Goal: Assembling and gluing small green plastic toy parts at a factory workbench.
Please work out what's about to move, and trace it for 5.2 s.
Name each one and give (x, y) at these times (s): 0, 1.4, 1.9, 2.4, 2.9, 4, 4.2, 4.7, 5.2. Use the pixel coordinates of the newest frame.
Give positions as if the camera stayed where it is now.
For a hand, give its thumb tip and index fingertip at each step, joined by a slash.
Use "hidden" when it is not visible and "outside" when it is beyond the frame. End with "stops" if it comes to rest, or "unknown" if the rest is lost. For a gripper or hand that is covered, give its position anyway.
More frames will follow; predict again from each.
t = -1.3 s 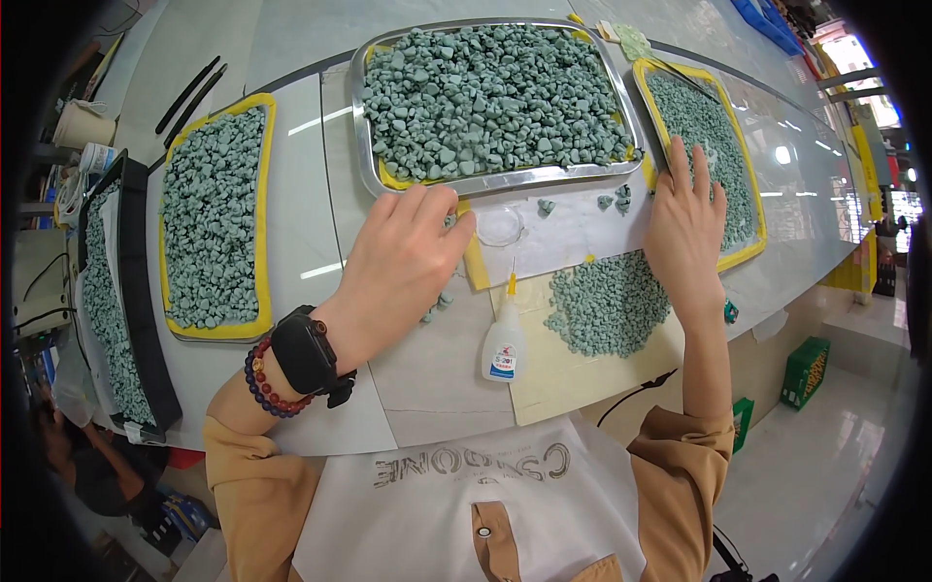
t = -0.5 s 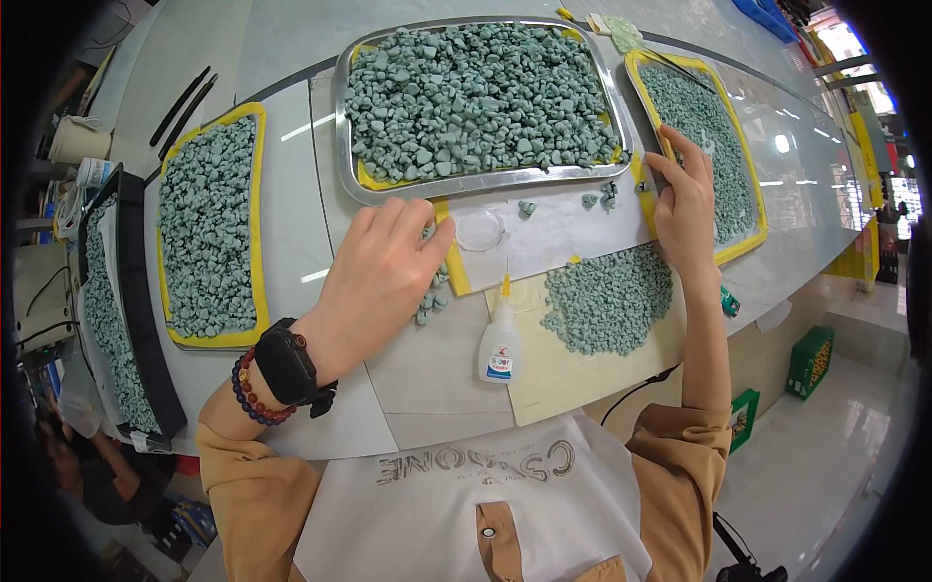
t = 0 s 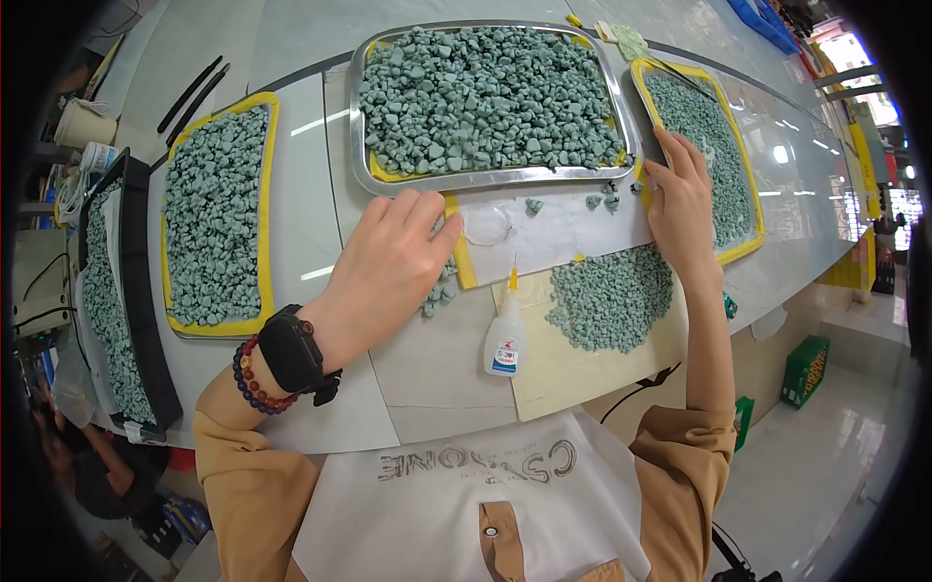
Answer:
white glue bottle with yellow nozzle: (505, 339) (505, 339) (505, 339) (580, 326) (580, 382) (447, 336) (465, 355) (472, 383) (481, 464)
left hand: (424, 251)/(446, 221) (377, 229)/(411, 187) (403, 229)/(418, 212) (396, 229)/(411, 221) (362, 212)/(380, 189) (369, 272)/(377, 229) (350, 298)/(354, 251) (336, 321)/(338, 279) (388, 398)/(404, 373)
right hand: (658, 183)/(650, 165) (505, 378)/(502, 318) (513, 387)/(533, 364) (533, 330)/(592, 310) (529, 375)/(585, 333) (435, 341)/(412, 307) (433, 327)/(417, 311) (411, 361)/(401, 332) (431, 490)/(464, 431)

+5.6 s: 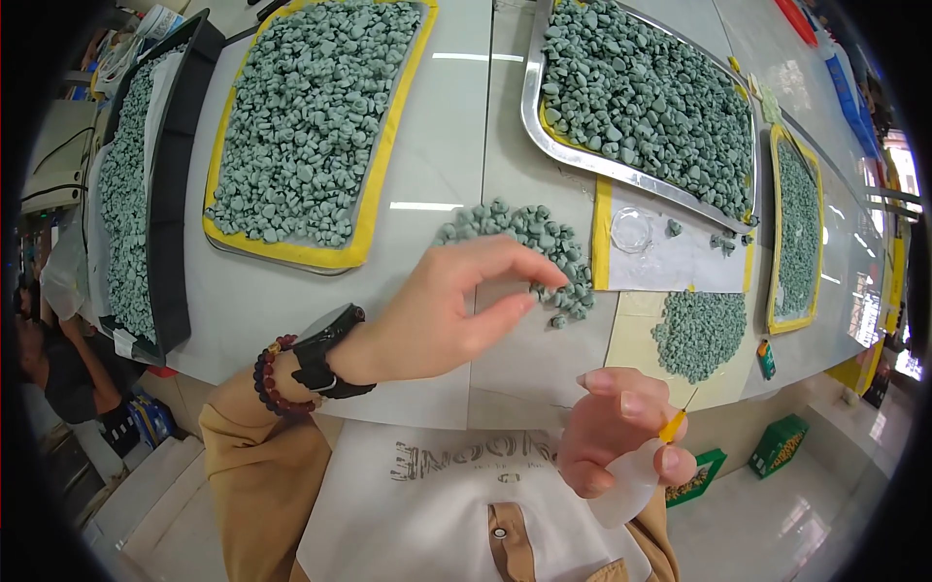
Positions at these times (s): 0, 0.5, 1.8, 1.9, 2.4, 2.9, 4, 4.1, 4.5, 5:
white glue bottle with yellow nozzle: (629, 482) (658, 515) (681, 466) (708, 452) (769, 334) (755, 262) (767, 248) (773, 220) (756, 185) (746, 161)
left hand: (523, 309)/(558, 291) (585, 352)/(611, 317) (574, 309)/(605, 296) (551, 303)/(577, 287) (551, 307)/(579, 294) (579, 250)/(633, 234) (550, 186)/(620, 175) (544, 129)/(611, 102) (501, 60)/(525, 37) (475, 130)/(507, 103)
right hand: (583, 497)/(670, 463) (617, 521)/(698, 516) (664, 448)/(731, 436) (691, 440)/(750, 418) (766, 289)/(797, 297) (749, 248)/(772, 232) (757, 227)/(785, 216) (765, 206)/(795, 194) (749, 191)/(778, 159) (741, 166)/(766, 135)

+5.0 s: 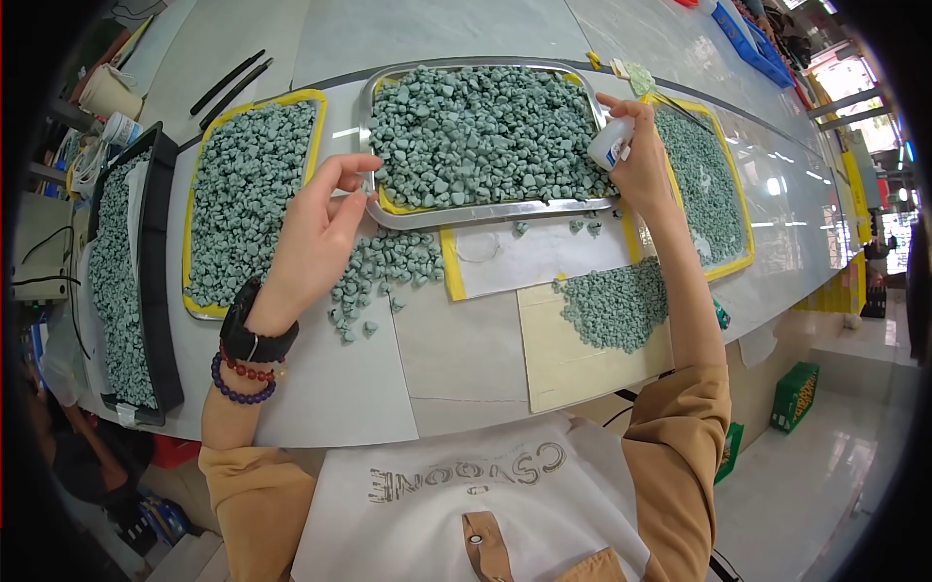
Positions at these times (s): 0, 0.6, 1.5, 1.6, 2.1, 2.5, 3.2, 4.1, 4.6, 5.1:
white glue bottle with yellow nozzle: (612, 143) (625, 269) (674, 249) (668, 244) (649, 238) (651, 236) (554, 311) (432, 356) (536, 451) (501, 417)
yellow-rimmed tray of tiny green pieces: (705, 182) (705, 182) (689, 171) (685, 169) (672, 161) stops
small green plastic toy part: hidden hidden hidden hidden (446, 366) (447, 343) (390, 264) (378, 297) (442, 363) (430, 356)
left hand: (356, 194)/(375, 167) (409, 358)/(446, 344) (386, 355)/(421, 334) (385, 352)/(419, 332) (432, 372)/(457, 357) (439, 353)/(457, 333) (368, 257)/(390, 227) (372, 304)/(370, 235) (425, 385)/(440, 343) (418, 376)/(433, 336)
right hand: (612, 149)/(618, 111) (612, 253)/(630, 233) (669, 225)/(690, 219) (664, 222)/(684, 214) (644, 216)/(664, 206) (644, 212)/(664, 204) (544, 269)/(560, 265) (420, 338)/(428, 315) (530, 492)/(532, 404) (505, 462)/(455, 373)

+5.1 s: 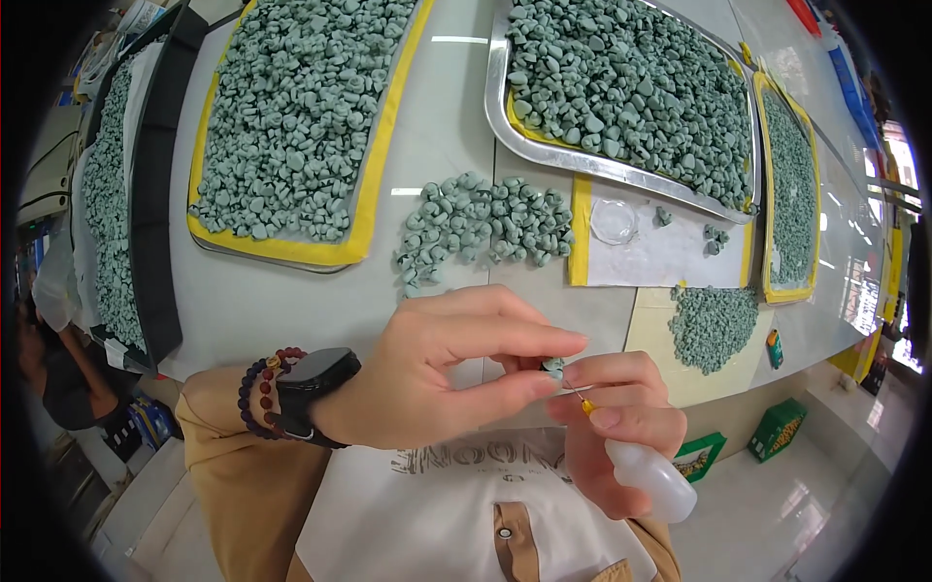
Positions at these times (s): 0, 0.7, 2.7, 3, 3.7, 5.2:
white glue bottle with yellow nozzle: (651, 477) (644, 450) (637, 451) (645, 449) (613, 357) (629, 354)
small green plastic toy part: (555, 368) (549, 372) hidden (546, 365) (523, 308) (545, 374)
right hand: (640, 524)/(599, 409) (632, 500)/(598, 403) (621, 493)/(581, 396) (637, 500)/(599, 400) (634, 333)/(634, 316) (698, 314)/(711, 312)

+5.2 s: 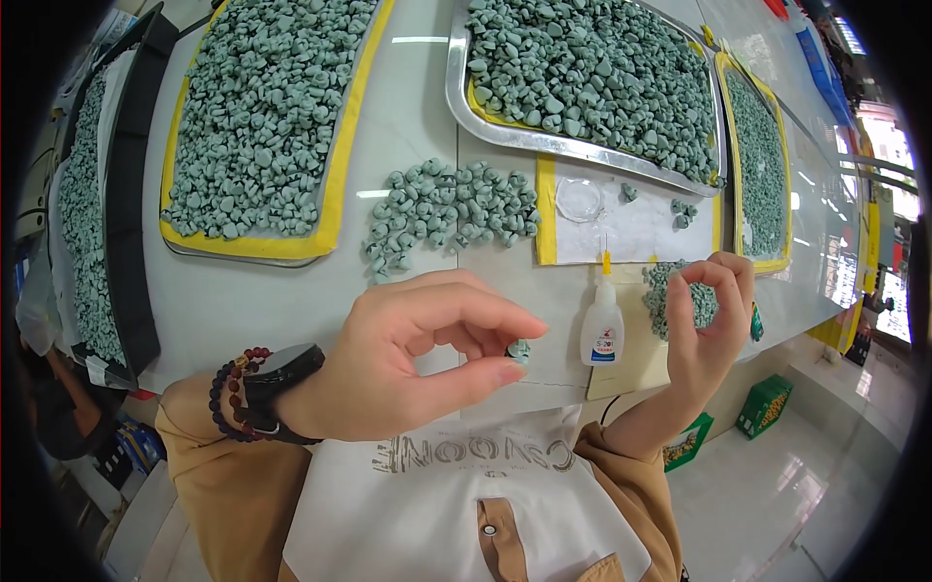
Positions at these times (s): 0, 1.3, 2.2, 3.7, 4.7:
small green plastic toy part: (518, 351) hidden hidden (534, 398) (510, 356)
left hand: (498, 379)/(531, 330) (478, 357)/(523, 342) (471, 352)/(522, 337) (491, 403)/(539, 371) (483, 368)/(506, 349)
right hand: (671, 286)/(684, 283) (513, 360)/(540, 341) (525, 362)/(532, 353) (517, 407)/(549, 402) (526, 369)/(529, 348)

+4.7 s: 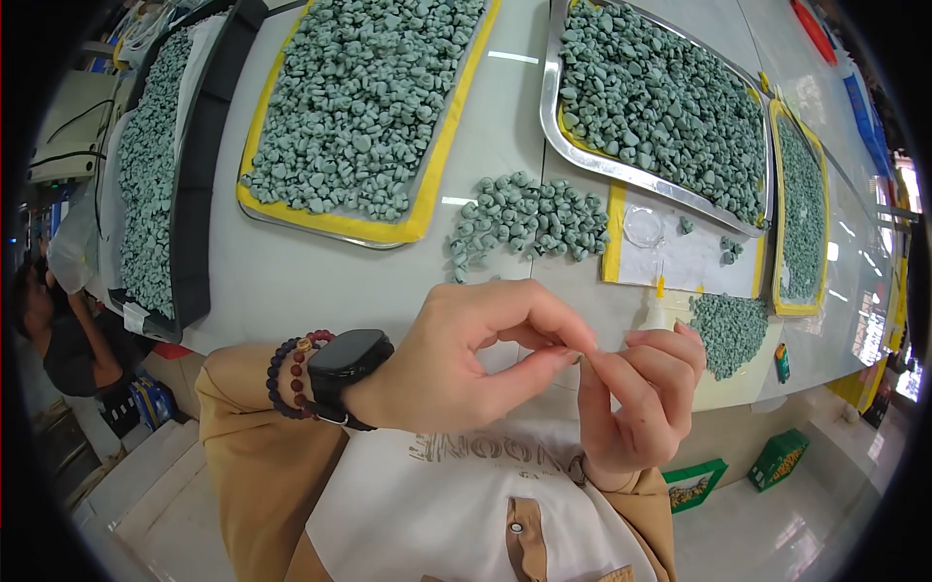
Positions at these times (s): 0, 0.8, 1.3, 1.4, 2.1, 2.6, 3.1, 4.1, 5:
white glue bottle with yellow nozzle: (655, 316) (655, 316) (697, 375) (713, 392) (628, 422) (623, 419) (599, 421) (646, 419) (650, 409)
small green plastic toy part: (495, 279) (495, 279) (499, 281) (528, 338) (576, 355) (573, 353) (570, 344) stops
left hand: (549, 364)/(574, 347) (393, 241)/(418, 218) (464, 309)/(496, 293) (508, 342)/(547, 324) (549, 367)/(583, 333) (542, 353)/(578, 322) (546, 341)/(581, 320) (549, 345)/(573, 324) (545, 343)/(568, 329)
right hand: (582, 372)/(593, 349) (631, 376)/(672, 317) (619, 394)/(698, 341) (636, 409)/(735, 364) (562, 388)/(629, 418) (567, 362)/(627, 414) (559, 358)/(607, 410) (608, 494)/(623, 400) (642, 470)/(601, 391)

